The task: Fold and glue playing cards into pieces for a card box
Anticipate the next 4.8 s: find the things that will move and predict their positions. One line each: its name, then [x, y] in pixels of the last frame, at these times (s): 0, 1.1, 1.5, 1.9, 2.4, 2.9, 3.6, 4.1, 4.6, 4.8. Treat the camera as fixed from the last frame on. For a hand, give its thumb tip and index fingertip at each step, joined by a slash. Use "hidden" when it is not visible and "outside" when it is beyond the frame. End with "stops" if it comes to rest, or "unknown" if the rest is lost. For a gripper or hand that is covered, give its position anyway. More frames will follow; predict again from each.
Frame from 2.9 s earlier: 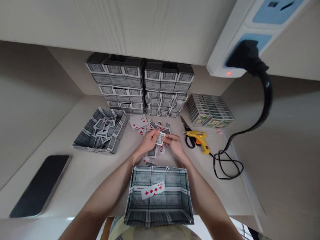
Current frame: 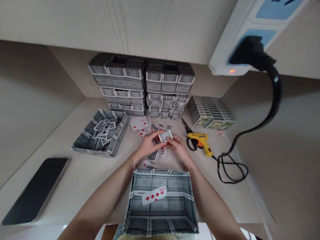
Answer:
yellow hot glue gun: [201, 139] [201, 139] [203, 136] [187, 132] [184, 131] [188, 131] [199, 136] stops
folded ten of hearts card: [165, 136] [161, 134] [162, 134] [164, 134] [163, 135] [161, 134] [156, 127] [156, 127] [153, 126] [155, 127]
narrow face-card strip: hidden hidden hidden hidden hidden hidden [160, 143] [161, 145] [167, 140] [168, 138]
left hand: [165, 143]/[164, 132] [158, 133]/[158, 134] [158, 132]/[158, 134] [160, 134]/[159, 137] [160, 134]/[159, 137] [157, 132]/[157, 135] [152, 128]/[152, 131] stops
right hand: [168, 139]/[168, 139] [197, 140]/[210, 139] [199, 141]/[206, 140] [182, 139]/[193, 135] [185, 140]/[189, 136] [189, 139]/[194, 135] [177, 141]/[178, 140] [162, 150]/[159, 144] [170, 140]/[170, 142] [171, 141]/[170, 139]

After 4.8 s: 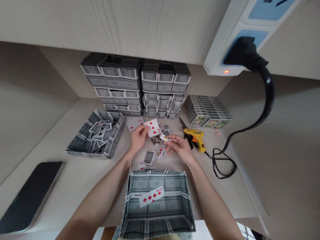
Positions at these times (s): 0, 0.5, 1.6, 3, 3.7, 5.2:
folded ten of hearts card: [153, 128] [154, 129] [160, 137] [162, 140] [162, 144] [158, 144]
narrow face-card strip: [165, 139] [169, 136] [172, 139] [171, 138] [170, 139] [162, 134]
left hand: [149, 128]/[150, 131] [151, 129]/[150, 133] [155, 134]/[154, 136] [159, 138]/[160, 136] [157, 139]/[163, 139] [161, 138]/[155, 145]
right hand: [168, 142]/[168, 139] [172, 139]/[172, 139] [170, 140]/[172, 141] [171, 137]/[170, 144] [170, 137]/[170, 145] [172, 136]/[168, 143]

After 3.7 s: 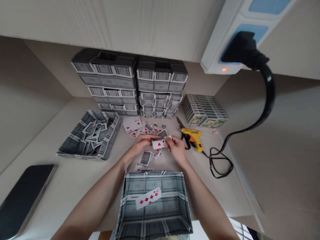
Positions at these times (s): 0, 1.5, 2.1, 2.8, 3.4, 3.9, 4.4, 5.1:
yellow hot glue gun: [194, 135] [194, 135] [194, 135] [194, 135] [194, 135] [194, 135] [194, 134] [184, 129]
folded ten of hearts card: [159, 144] [155, 145] [152, 141] [137, 128] [93, 139] hidden hidden hidden
folded red-suit playing card: [163, 134] [163, 134] [163, 134] [163, 134] [163, 134] [164, 131] [161, 130] [151, 126]
narrow face-card strip: [167, 139] [159, 135] [155, 130] [135, 115] [97, 125] hidden hidden hidden
left hand: [154, 139]/[160, 139] [158, 139]/[152, 145] [152, 135]/[148, 143] [131, 123]/[130, 135] [96, 130]/[83, 132] [167, 135]/[168, 129] [161, 128]/[165, 125] [148, 132]/[148, 124]

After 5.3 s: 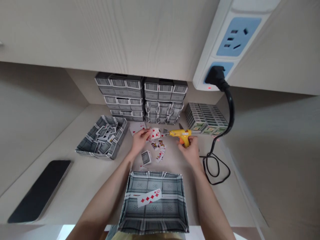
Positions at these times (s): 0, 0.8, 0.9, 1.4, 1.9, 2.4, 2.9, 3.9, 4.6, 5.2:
yellow hot glue gun: [182, 135] [176, 136] [177, 135] [177, 135] [192, 136] [193, 140] stops
folded red-suit playing card: [154, 133] [157, 139] [156, 139] [155, 138] [150, 133] [148, 132] [152, 134] [153, 138] [154, 140] [157, 143]
left hand: [151, 133]/[151, 133] [151, 138]/[152, 141] [151, 138]/[151, 142] [149, 138]/[150, 142] [145, 134]/[145, 138] [145, 134]/[145, 137] [148, 135]/[147, 139] [148, 136]/[150, 136] [150, 137]/[153, 137] [152, 139]/[155, 139]
right hand: [178, 143]/[188, 139] [176, 142]/[178, 141] [176, 142]/[178, 140] [178, 141]/[180, 138] [189, 142]/[193, 141] [175, 143]/[179, 145] [163, 147]/[164, 144] [164, 146]/[166, 142] [168, 145]/[170, 142] [167, 143]/[169, 145]

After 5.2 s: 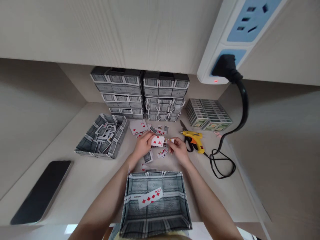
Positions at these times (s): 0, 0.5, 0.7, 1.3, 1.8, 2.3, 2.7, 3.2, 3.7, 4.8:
folded red-suit playing card: [158, 141] [159, 142] [159, 143] [158, 147] [160, 150] [159, 147] [151, 138] [123, 125] hidden hidden
folded red-suit playing card: [148, 157] [148, 157] [148, 157] [148, 157] [148, 157] [148, 157] [148, 157] [148, 157] [148, 157] [157, 132]
narrow face-card strip: [169, 141] [169, 140] [169, 140] [167, 141] [167, 143] [164, 137] [153, 128] [121, 113] hidden hidden
left hand: [153, 137]/[156, 137] [155, 138]/[157, 139] [155, 138]/[158, 140] [161, 141]/[162, 139] [165, 144]/[159, 149] [161, 140]/[156, 147] [150, 130]/[148, 139] [120, 118]/[119, 128] [130, 122]/[129, 117] [153, 137]/[153, 137]
right hand: [168, 141]/[170, 143] [169, 140]/[172, 144] [169, 140]/[172, 144] [166, 142]/[168, 146] [166, 143]/[168, 147] [170, 139]/[167, 144] [169, 139]/[165, 145] [168, 140]/[166, 147] [178, 138]/[175, 143] unknown

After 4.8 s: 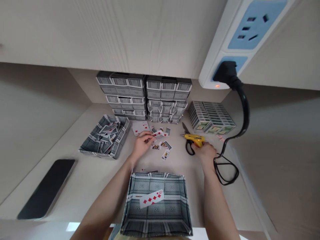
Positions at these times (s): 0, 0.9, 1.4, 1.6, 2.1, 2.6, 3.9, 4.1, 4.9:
yellow hot glue gun: hidden [182, 136] [183, 136] [183, 135] [195, 138] stops
folded red-suit playing card: [158, 135] [161, 138] [160, 137] [160, 135] [150, 129] [156, 131] [159, 135] [161, 137] [165, 144]
narrow gray-backed card strip: [167, 145] [167, 145] [167, 145] [167, 145] [167, 145] [167, 146] [170, 140] [173, 140] [172, 144]
left hand: [155, 138]/[154, 138] [157, 143]/[159, 142] [155, 143]/[158, 141] [154, 141]/[156, 140] [148, 135]/[148, 133] [151, 137]/[152, 136] [155, 140]/[157, 140] [155, 142]/[158, 141] [158, 147]/[161, 146]

